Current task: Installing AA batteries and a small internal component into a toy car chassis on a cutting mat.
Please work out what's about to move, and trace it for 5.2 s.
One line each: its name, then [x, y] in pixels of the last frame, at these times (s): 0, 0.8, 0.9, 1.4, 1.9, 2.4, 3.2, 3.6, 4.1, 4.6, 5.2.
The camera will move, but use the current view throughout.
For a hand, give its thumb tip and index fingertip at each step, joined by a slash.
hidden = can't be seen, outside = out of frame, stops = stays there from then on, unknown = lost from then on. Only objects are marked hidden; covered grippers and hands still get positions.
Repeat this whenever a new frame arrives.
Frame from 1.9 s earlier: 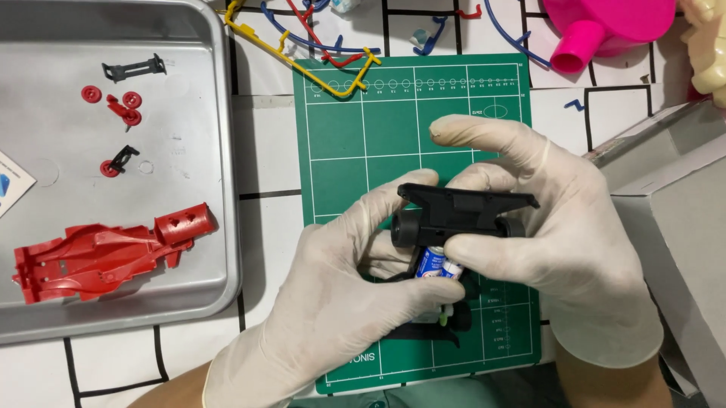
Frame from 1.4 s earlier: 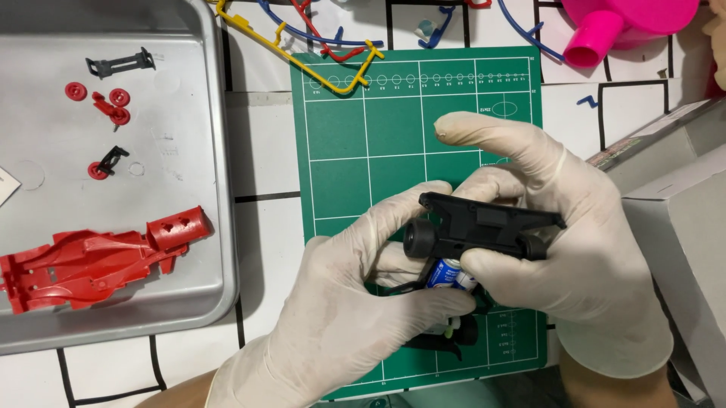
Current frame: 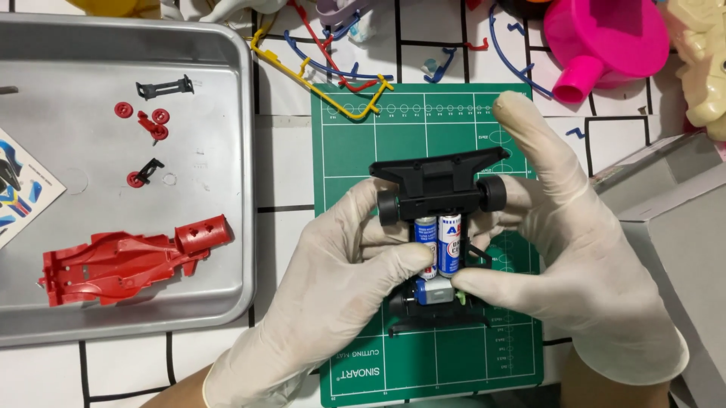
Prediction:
black toy car chassis: [438, 240] [431, 230] [428, 227] [426, 223] [429, 228] [437, 227] [423, 219] [417, 218] stops
blue and white AA battery: [425, 245] [424, 241] [420, 238] [415, 234] [429, 247] [552, 260] [531, 243] [519, 234] hidden hidden hidden
left hand: [434, 251]/[431, 185] [425, 251]/[422, 188] [420, 249]/[419, 186] [423, 242]/[426, 191] [417, 241]/[424, 192] [426, 254]/[433, 203] [409, 231]/[421, 188] [412, 232]/[412, 177] [414, 228]/[418, 179] [406, 223]/[416, 180] [407, 225]/[417, 182]
right hand: [458, 281]/[501, 102] [469, 243]/[598, 63] [461, 248]/[495, 174] [429, 256]/[473, 181] [443, 254]/[497, 164] [589, 227]/[609, 112] [497, 227]/[494, 198] [430, 240]/[440, 234] [420, 229]/[461, 233] [418, 221]/[449, 233] [421, 230]/[420, 242]

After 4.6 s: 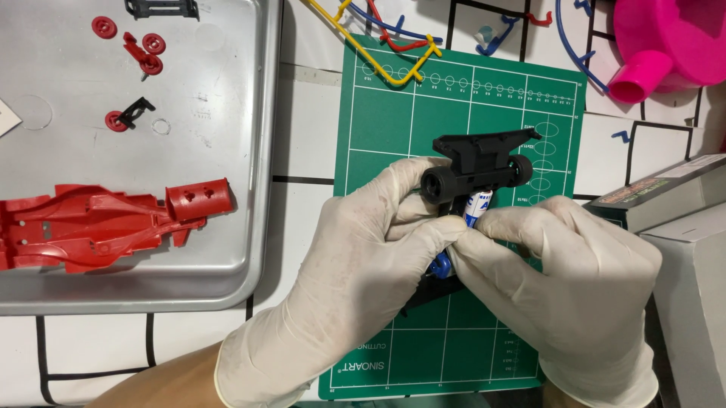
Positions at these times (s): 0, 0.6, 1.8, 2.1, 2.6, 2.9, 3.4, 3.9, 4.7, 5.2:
black toy car chassis: [463, 221] [464, 222] [453, 208] [454, 211] [461, 211] [456, 214] [457, 217] [455, 223] [457, 233] [461, 235]
blue and white AA battery: hidden hidden [519, 228] [510, 226] [536, 225] [478, 216] [465, 216] [454, 228] [450, 242] [454, 240]
left hand: [458, 223]/[470, 173] [459, 225]/[470, 174] [452, 209]/[456, 165] [455, 208]/[458, 172] [457, 209]/[460, 165] [460, 211]/[465, 168] [450, 204]/[465, 165] [449, 204]/[465, 171] [442, 220]/[465, 192] [451, 234]/[475, 184]
right hand: [456, 217]/[491, 235] [466, 230]/[462, 243] [493, 257]/[440, 215] [494, 258]/[436, 226] [527, 230]/[547, 213] [495, 209]/[516, 182] [478, 195]/[496, 188] [469, 201]/[471, 194] [458, 203]/[455, 213] [472, 199]/[470, 218]

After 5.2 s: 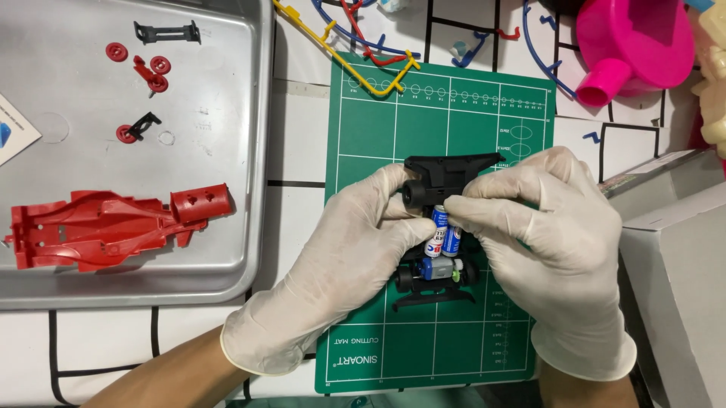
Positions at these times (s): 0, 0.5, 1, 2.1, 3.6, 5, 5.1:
black toy car chassis: [444, 228] [445, 237] [445, 244] [438, 233] [434, 225] [424, 218] [423, 217]
blue and white AA battery: [437, 232] [439, 242] [441, 250] [440, 251] [437, 219] [428, 213] [428, 212]
left hand: [435, 228]/[456, 181] [433, 234]/[454, 190] [441, 241]/[467, 201] [432, 221]/[451, 183] [426, 213]/[439, 172] [420, 199]/[438, 169] [418, 197]/[433, 166]
right hand: [452, 194]/[450, 211] [456, 208]/[454, 223] [458, 228]/[456, 228] [428, 256]/[453, 255] [431, 222]/[436, 215] [432, 226]/[435, 202] [432, 225]/[433, 203]

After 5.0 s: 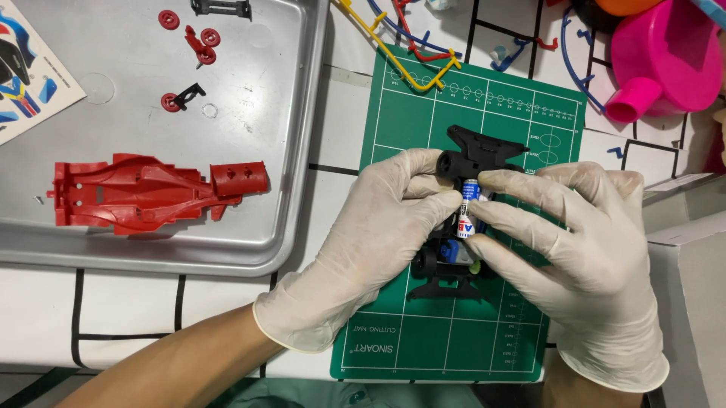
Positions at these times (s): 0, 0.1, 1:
blue and white AA battery: [467, 209] [468, 208] [466, 235]
left hand: [462, 194]/[480, 167] [461, 192]/[476, 164] [448, 209]/[480, 180]
right hand: [469, 222]/[476, 199] [470, 221]/[475, 199] [471, 244]/[460, 207]

